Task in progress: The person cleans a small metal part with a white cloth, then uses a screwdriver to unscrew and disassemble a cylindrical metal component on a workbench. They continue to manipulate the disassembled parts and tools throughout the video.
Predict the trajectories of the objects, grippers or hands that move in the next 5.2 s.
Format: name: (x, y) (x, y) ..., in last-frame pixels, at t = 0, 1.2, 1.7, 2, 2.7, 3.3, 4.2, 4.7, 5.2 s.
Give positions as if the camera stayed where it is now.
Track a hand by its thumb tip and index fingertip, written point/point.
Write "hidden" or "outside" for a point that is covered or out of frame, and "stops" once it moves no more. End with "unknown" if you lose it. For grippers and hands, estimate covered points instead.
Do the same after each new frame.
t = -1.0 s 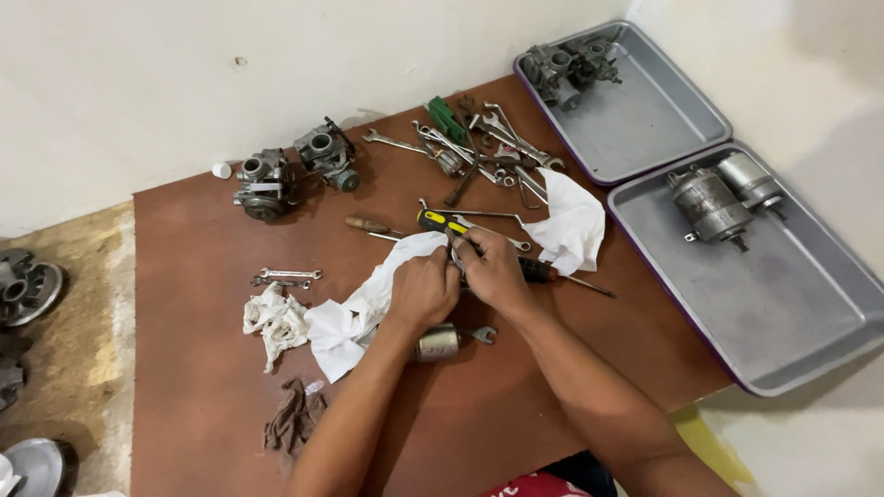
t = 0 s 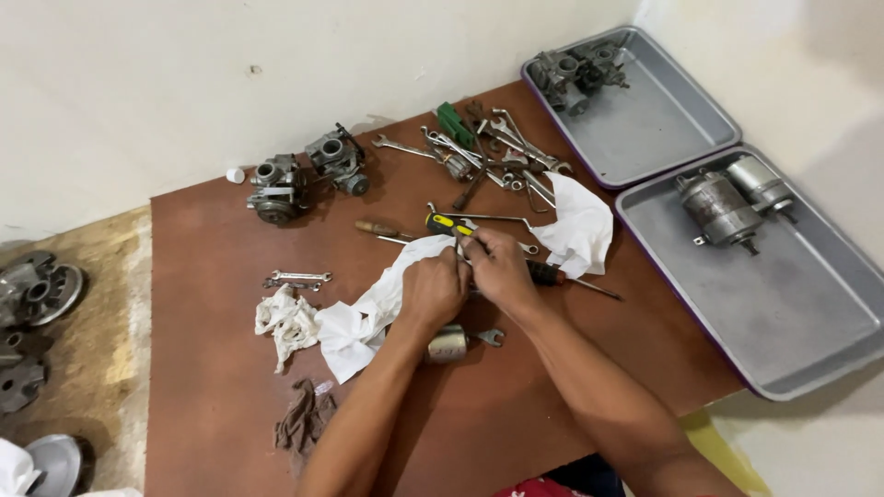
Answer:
thin dark metal rod: (457, 248) (457, 248) (454, 247) (455, 246) (450, 241) (446, 238) (469, 259) (482, 257) (464, 244)
small shiny metal piece: (463, 237) (467, 241) (462, 235) (463, 235) (468, 243) (474, 225) stops
left hand: (460, 263)/(450, 274) (461, 263)/(450, 273) (455, 259)/(447, 272) (458, 262)/(446, 272) (448, 259)/(440, 272) (451, 250)/(440, 258) (471, 279)/(454, 274) (474, 265)/(466, 295) (460, 252)/(453, 273)
right hand: (465, 244)/(461, 255) (477, 245)/(469, 261) (467, 238)/(464, 253) (468, 243)/(464, 258) (467, 249)/(466, 264) (479, 236)/(471, 245) (490, 227)/(486, 235) (490, 223)/(486, 231) (487, 228)/(481, 243)

